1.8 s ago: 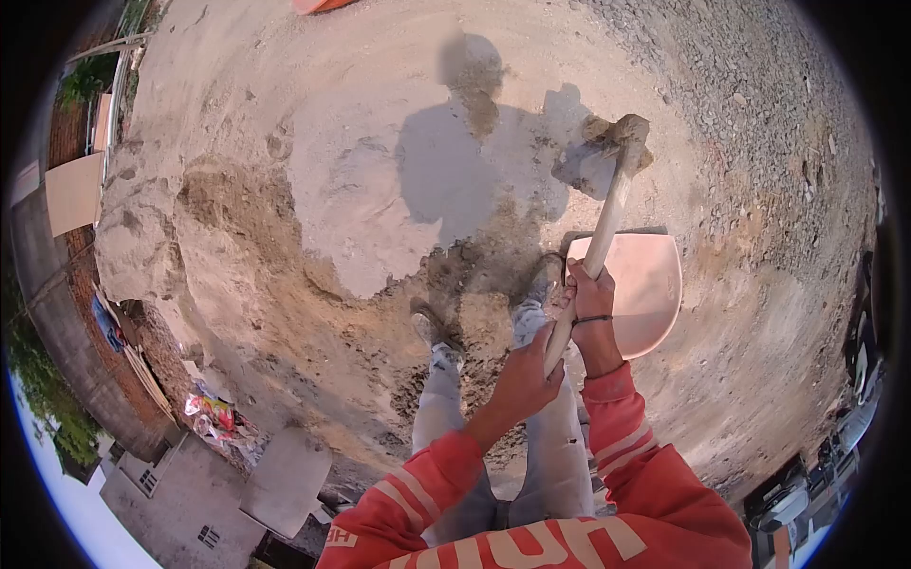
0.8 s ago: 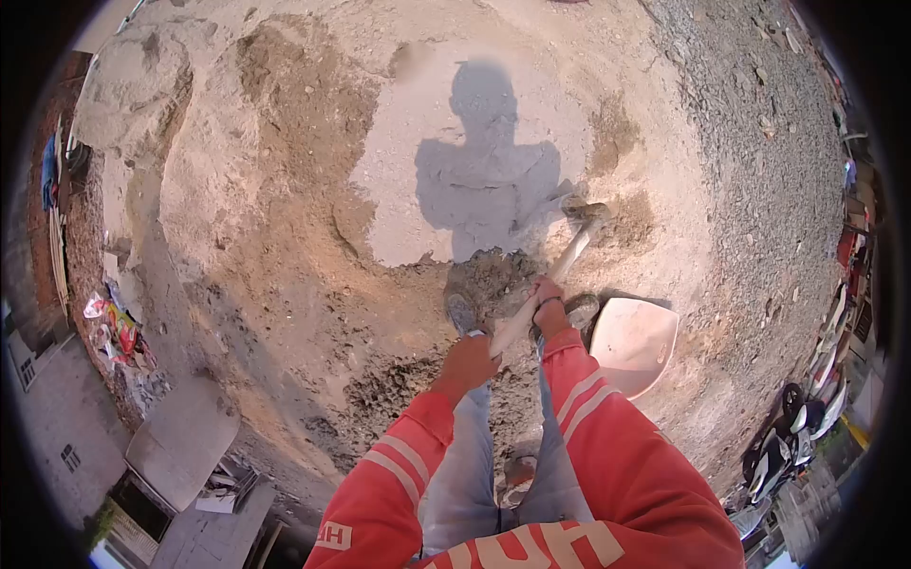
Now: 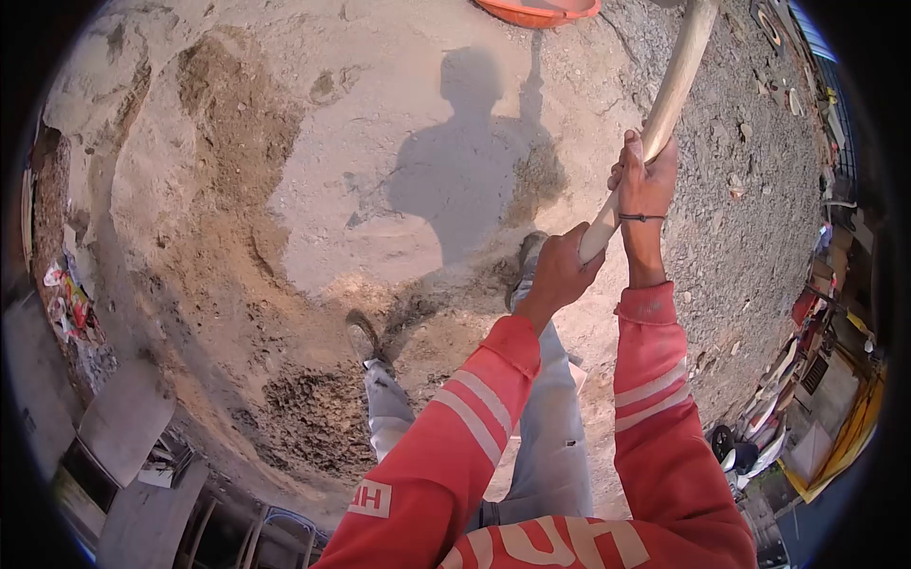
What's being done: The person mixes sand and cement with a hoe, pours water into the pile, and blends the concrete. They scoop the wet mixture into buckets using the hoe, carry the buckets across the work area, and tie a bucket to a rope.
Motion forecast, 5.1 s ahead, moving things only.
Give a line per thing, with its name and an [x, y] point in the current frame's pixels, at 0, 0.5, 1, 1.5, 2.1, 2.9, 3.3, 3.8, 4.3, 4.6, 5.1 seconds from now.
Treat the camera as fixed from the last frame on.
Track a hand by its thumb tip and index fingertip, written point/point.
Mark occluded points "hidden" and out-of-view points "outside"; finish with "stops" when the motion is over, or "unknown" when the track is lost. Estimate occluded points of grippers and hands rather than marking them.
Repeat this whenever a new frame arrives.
wooden-handled hoe: [675, 85] [564, 195] [421, 293] [298, 295] [180, 12] [291, 130] [261, 209] [377, 3] [352, 149] [304, 257] [476, 22]
left hand: [605, 248]/[594, 237] [548, 297]/[530, 302] [358, 426]/[362, 409] [330, 317]/[326, 320] [189, 16]/[186, 14] [314, 142]/[309, 148] [275, 237]/[269, 240] [377, 52]/[356, 32] [369, 169]/[363, 174] [323, 283]/[314, 282] [468, 74]/[455, 38]
right hand: [633, 134]/[642, 136] [537, 221]/[539, 225] [385, 381]/[397, 370] [373, 508]/[389, 493] [195, 166]/[204, 144] [281, 287]/[297, 276] [273, 385]/[283, 376] [337, 115]/[360, 103] [312, 331]/[333, 321] [307, 436]/[321, 430] [409, 154]/[428, 145]

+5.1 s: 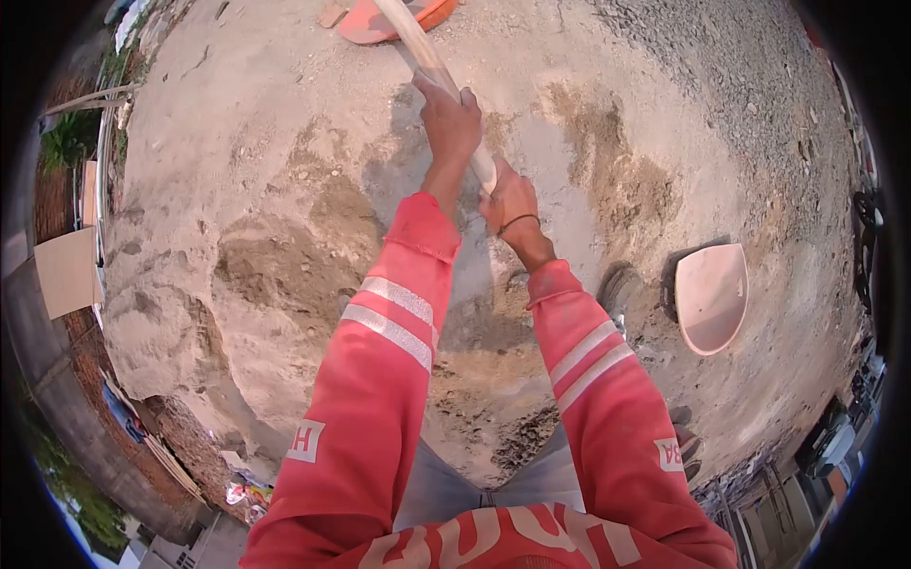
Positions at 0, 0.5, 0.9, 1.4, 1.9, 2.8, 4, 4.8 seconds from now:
wooden-handled hoe: [421, 50] [467, 244] [460, 203] [557, 134] [506, 310] [639, 157] [746, 211] [580, 288]
left hand: [462, 92]/[421, 76] [486, 262]/[478, 266] [506, 241]/[491, 236] [565, 175]/[548, 158] [515, 344]/[504, 334] [630, 192]/[616, 169] [734, 231]/[731, 208] [561, 308]/[548, 303]
right hand: [484, 192]/[491, 172] [491, 413]/[505, 401] [497, 385]/[508, 377] [537, 248]/[549, 241] [467, 456]/[472, 450] [592, 257]/[596, 253] [696, 256]/[699, 259] [493, 413]/[489, 409]

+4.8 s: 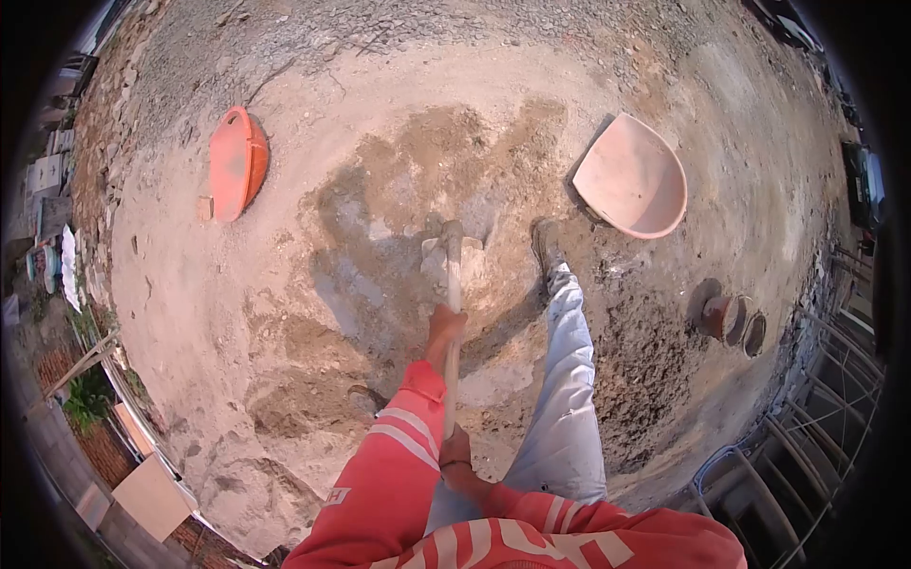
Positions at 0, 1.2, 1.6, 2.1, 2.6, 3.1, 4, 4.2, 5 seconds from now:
wooden-handled hoe: [454, 292] [500, 152] [445, 302] [471, 174] [554, 138] [469, 299] [414, 130] [414, 171] [218, 341]
left hand: [461, 312]/[452, 314] [514, 193]/[491, 177] [463, 329]/[455, 329] [512, 200]/[504, 201] [558, 168]/[541, 158] [486, 334]/[466, 321] [433, 156]/[414, 149] [435, 194]/[421, 194] [224, 353]/[212, 358]
right hand: [429, 426]/[435, 423] [497, 254]/[511, 250] [461, 437]/[470, 429] [511, 326]/[519, 315] [533, 258]/[535, 254] [471, 426]/[475, 419] [435, 225]/[447, 220] [451, 293]/[463, 282] [332, 387]/[329, 375]

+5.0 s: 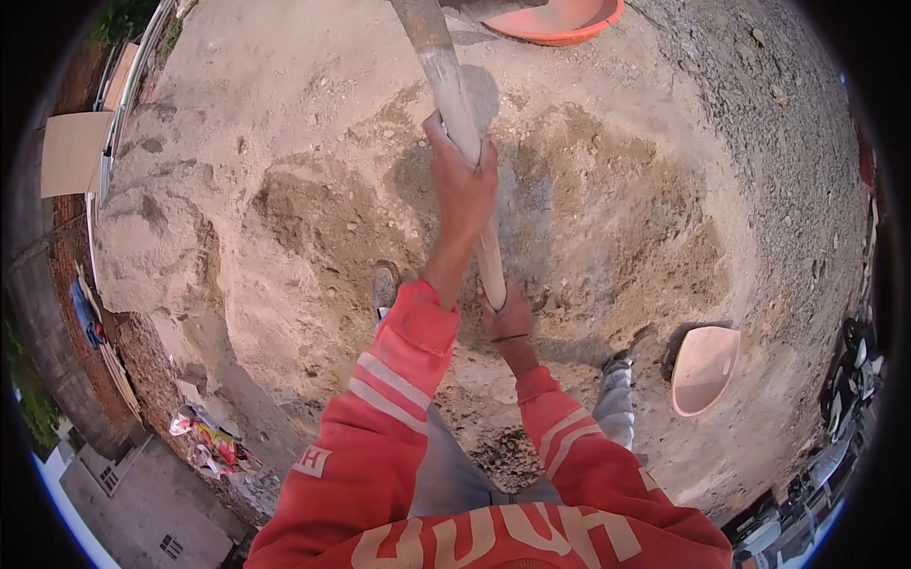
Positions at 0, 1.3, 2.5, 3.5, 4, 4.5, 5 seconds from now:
wooden-handled hoe: [454, 107] [393, 340] [462, 412] [456, 388] [450, 417] [340, 349] [480, 434]
left hand: [489, 142]/[450, 117] [420, 353]/[413, 357] [486, 415]/[482, 419] [454, 356]/[452, 358] [474, 413]/[471, 418] [370, 360]/[359, 357] [504, 432]/[502, 434]
right hand: [485, 295]/[500, 284] [531, 435]/[533, 424] [579, 489]/[582, 478] [526, 456]/[530, 440] [575, 474]/[575, 461] [403, 407]/[405, 391] [571, 519]/[576, 507]

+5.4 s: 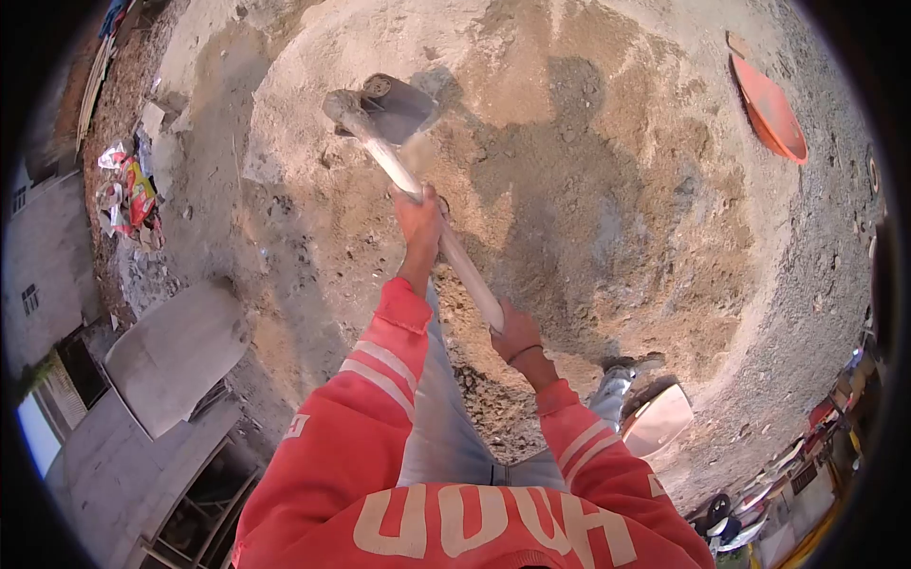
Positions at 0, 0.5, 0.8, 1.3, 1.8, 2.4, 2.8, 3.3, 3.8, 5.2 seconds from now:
wooden-handled hoe: [397, 172] [484, 271] [515, 367] [509, 111] [593, 347] [784, 215] [749, 186] [703, 301] [756, 264] [697, 347]
left hand: [431, 185]/[416, 184] [503, 285]/[499, 286] [540, 373]/[533, 374] [526, 145]/[499, 127] [585, 302]/[580, 303] [803, 197]/[799, 191] [732, 207]/[728, 178] [693, 307]/[689, 307] [766, 295]/[762, 289] [698, 363]/[694, 354]
right hand: [492, 329]/[501, 308] [537, 416]/[548, 399] [594, 489]/[601, 475] [528, 229]/[538, 216] [620, 465]/[626, 450] [716, 340]/[730, 328] [713, 233]/[715, 236] [656, 443]/[666, 436] [695, 402]/[704, 397] [645, 489]/[655, 484]

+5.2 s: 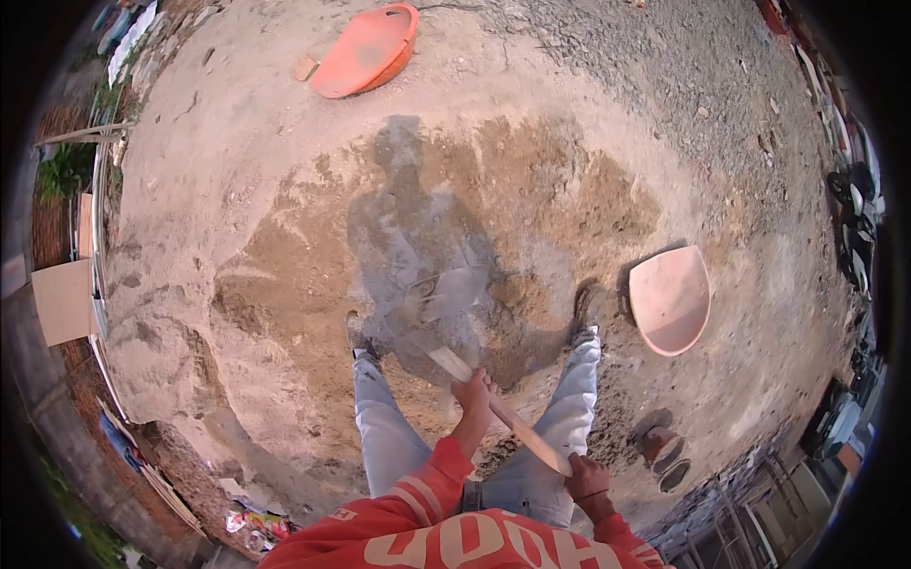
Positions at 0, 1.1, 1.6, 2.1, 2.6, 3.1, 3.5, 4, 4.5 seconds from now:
wooden-handled hoe: [458, 368] [508, 195] [492, 270] [549, 262] [574, 195] [517, 348] [404, 307] [339, 200] [390, 322]
left hand: [483, 366]/[472, 366] [489, 284]/[467, 262] [495, 285]/[488, 283] [570, 281]/[561, 278] [575, 226]/[560, 215] [540, 356]/[534, 361] [427, 309]/[422, 315] [361, 214]/[335, 207] [414, 325]/[407, 326]
right hand: [569, 475]/[573, 466] [527, 276]/[539, 260] [506, 402]/[520, 387] [567, 427]/[578, 416] [569, 281]/[579, 270] [548, 491]/[562, 481] [518, 426]/[521, 415] [362, 285]/[372, 274] [475, 428]/[481, 409]

